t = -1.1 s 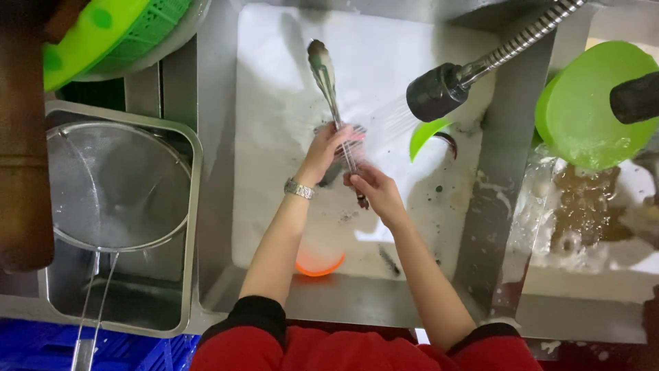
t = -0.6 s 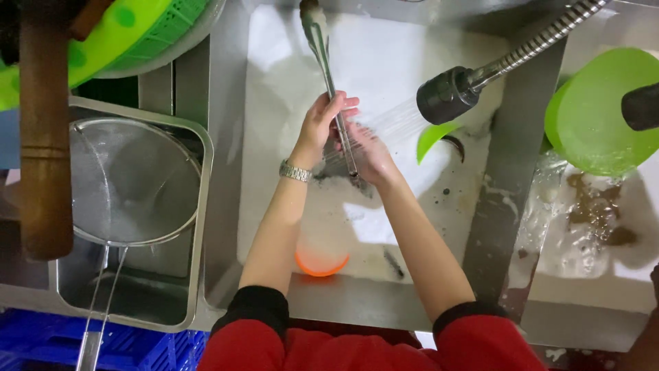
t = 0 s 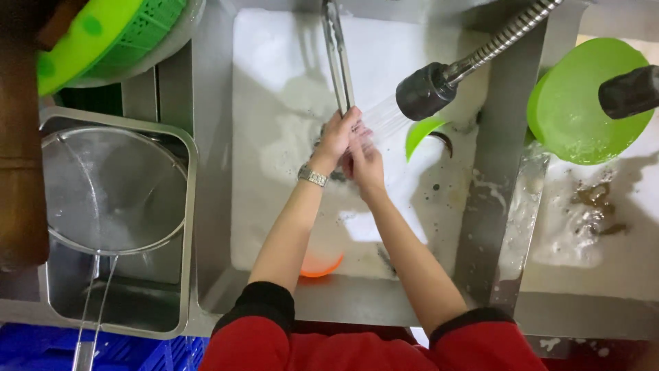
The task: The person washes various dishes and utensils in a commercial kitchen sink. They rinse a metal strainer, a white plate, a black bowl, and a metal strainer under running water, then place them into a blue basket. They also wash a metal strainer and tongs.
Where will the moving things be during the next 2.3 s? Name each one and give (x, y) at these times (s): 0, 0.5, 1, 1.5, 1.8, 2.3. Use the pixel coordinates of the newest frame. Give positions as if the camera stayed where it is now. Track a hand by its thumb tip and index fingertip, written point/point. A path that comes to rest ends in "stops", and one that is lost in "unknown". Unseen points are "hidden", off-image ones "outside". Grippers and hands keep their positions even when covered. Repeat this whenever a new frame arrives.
metal tongs: (341, 77) (343, 105) (188, 180) (146, 249) (127, 255) (127, 255)
small green plastic dish: (421, 134) (421, 134) (421, 134) (421, 134) (421, 134) (380, 135)
left hand: (359, 106)/(362, 115) (335, 159)/(323, 162) (141, 291)/(143, 283) (140, 293)/(96, 281) (309, 191)/(290, 168) (314, 194)/(290, 184)
right hand: (351, 134)/(346, 157) (339, 178)/(334, 167) (138, 246)/(151, 214) (234, 221)/(228, 204) (377, 143)/(413, 128) (367, 166)/(372, 158)

